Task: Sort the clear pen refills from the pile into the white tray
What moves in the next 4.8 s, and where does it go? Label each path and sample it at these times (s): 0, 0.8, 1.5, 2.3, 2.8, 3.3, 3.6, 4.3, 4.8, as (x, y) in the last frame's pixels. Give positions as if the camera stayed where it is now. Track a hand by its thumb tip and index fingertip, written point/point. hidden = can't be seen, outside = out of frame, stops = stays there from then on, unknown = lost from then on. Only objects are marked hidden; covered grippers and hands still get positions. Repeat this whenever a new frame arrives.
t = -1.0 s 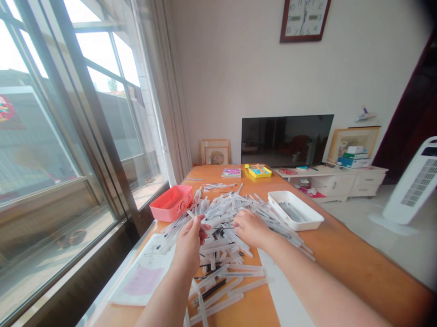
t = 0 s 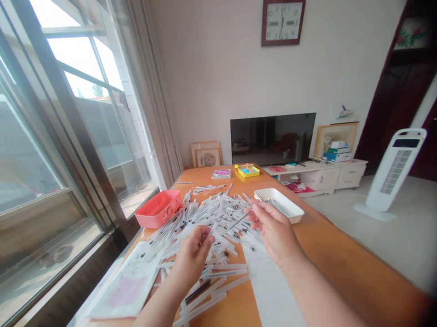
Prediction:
clear pen barrel: (207, 238) (214, 243) (220, 245) (206, 238) (201, 243) (202, 246) (209, 245) (220, 244) (219, 246)
thin pen refill: (238, 222) (236, 224) (226, 235) hidden hidden hidden hidden hidden hidden
left hand: (215, 238)/(213, 236) (222, 244)/(222, 245) (224, 244)/(228, 247) (210, 233)/(215, 237) (206, 230)/(209, 233) (208, 232)/(212, 236) (215, 238)/(219, 243) (223, 247)/(226, 251) (223, 248)/(227, 250)
right hand: (256, 204)/(250, 201) (254, 208)/(250, 204) (234, 226)/(229, 228) (232, 240)/(224, 237) (230, 251)/(229, 254) (230, 249)/(229, 252) (234, 232)/(230, 230) (232, 228)/(228, 228) (230, 230)/(227, 232)

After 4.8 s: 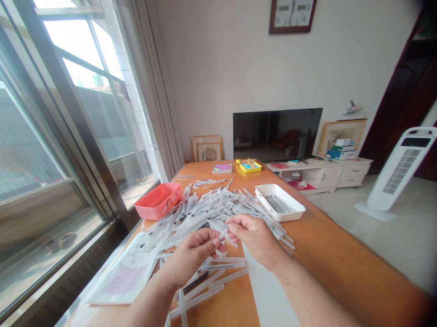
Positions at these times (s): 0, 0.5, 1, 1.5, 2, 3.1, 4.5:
clear pen barrel: (218, 239) (222, 241) (222, 242) (223, 242) (223, 241) (224, 241) (197, 241)
left hand: (222, 241)/(226, 244) (224, 245)/(226, 249) (223, 245)/(225, 251) (224, 246)/(226, 253) (225, 244)/(225, 250) (226, 243)/(229, 254) (201, 223)/(202, 227)
right hand: (230, 224)/(227, 225) (229, 226)/(237, 236) (230, 226)/(237, 238) (229, 225)/(238, 238) (230, 224)/(237, 236) (233, 217)/(237, 230) (247, 217)/(249, 225)

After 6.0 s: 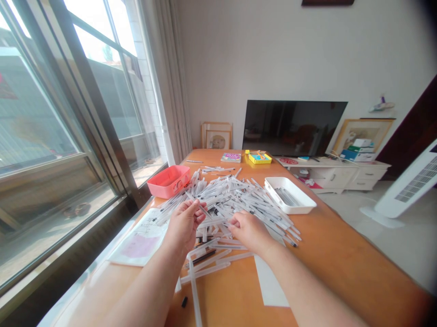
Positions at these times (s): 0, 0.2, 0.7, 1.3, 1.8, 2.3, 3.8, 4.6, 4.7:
clear pen barrel: (200, 213) (202, 211) (205, 208) (210, 210) (214, 210) (217, 210) hidden hidden hidden
left hand: (202, 201)/(200, 204) (203, 201)/(200, 205) (207, 201)/(203, 206) (213, 205)/(208, 206) (216, 204)/(213, 208) (217, 204)/(214, 208) (218, 204)/(214, 199) (215, 202)/(212, 199) (214, 202)/(211, 199)
right hand: (233, 227)/(233, 227) (234, 224)/(235, 223) (230, 226)/(227, 222) (230, 223)/(227, 219) (231, 220)/(228, 222) (232, 220)/(230, 224) (296, 195)/(294, 198) (273, 191)/(270, 193) (260, 197)/(258, 200)

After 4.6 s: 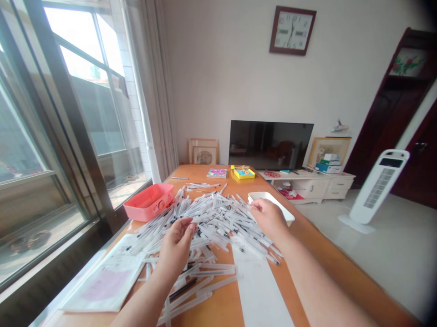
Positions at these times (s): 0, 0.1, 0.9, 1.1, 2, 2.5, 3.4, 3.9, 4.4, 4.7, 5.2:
left hand: (196, 224)/(194, 220) (195, 224)/(193, 220) (198, 231)/(198, 227) (200, 232)/(200, 229) (200, 230)/(199, 228) (201, 230)/(200, 229) (201, 232)/(201, 230) (205, 225)/(204, 222) (214, 212)/(212, 211) (209, 213)/(212, 219) (208, 217)/(210, 216)
right hand: (254, 208)/(251, 210) (242, 216)/(240, 218) (245, 247)/(243, 247) (244, 246)/(243, 246) (242, 234)/(241, 237) (237, 230)/(238, 233) (234, 233)/(232, 233) (238, 228)/(239, 231) (229, 226)/(228, 227) (222, 232)/(219, 228) (234, 216)/(229, 210)

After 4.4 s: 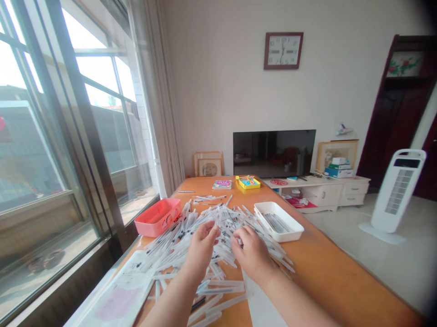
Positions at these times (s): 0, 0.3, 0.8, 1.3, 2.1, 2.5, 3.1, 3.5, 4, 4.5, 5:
thin pen refill: hidden hidden hidden (240, 223) (239, 227) (234, 231) hidden hidden hidden hidden hidden
left hand: (220, 226)/(218, 224) (215, 227)/(218, 232) (214, 231)/(217, 229) (214, 237)/(218, 234) (217, 241)/(222, 239) (220, 242)/(224, 238) stops
right hand: (236, 239)/(235, 240) (229, 246)/(226, 242) (240, 229)/(235, 223) (261, 215)/(256, 212) (257, 216)/(252, 213) (248, 221)/(247, 217) (241, 239)/(231, 228) (244, 245)/(239, 246) (241, 249)/(238, 250) (236, 251)/(237, 252) (239, 244)/(238, 245)

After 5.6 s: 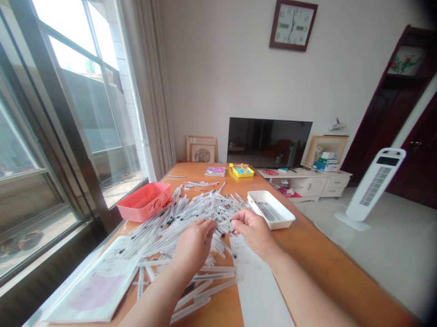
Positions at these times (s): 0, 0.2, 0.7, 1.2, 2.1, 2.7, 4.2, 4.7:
left hand: (214, 229)/(219, 228) (213, 230)/(219, 229) (214, 230)/(219, 230) (215, 231)/(220, 230) (215, 232)/(220, 232) (216, 232)/(220, 233) (218, 234)/(220, 236) (211, 223)/(211, 222)
right hand: (233, 223)/(233, 221) (232, 224)/(232, 222) (231, 224)/(230, 224) (230, 222)/(234, 229) (233, 219)/(236, 230) (233, 221)/(236, 233) (233, 218)/(240, 232) (239, 216)/(240, 228)

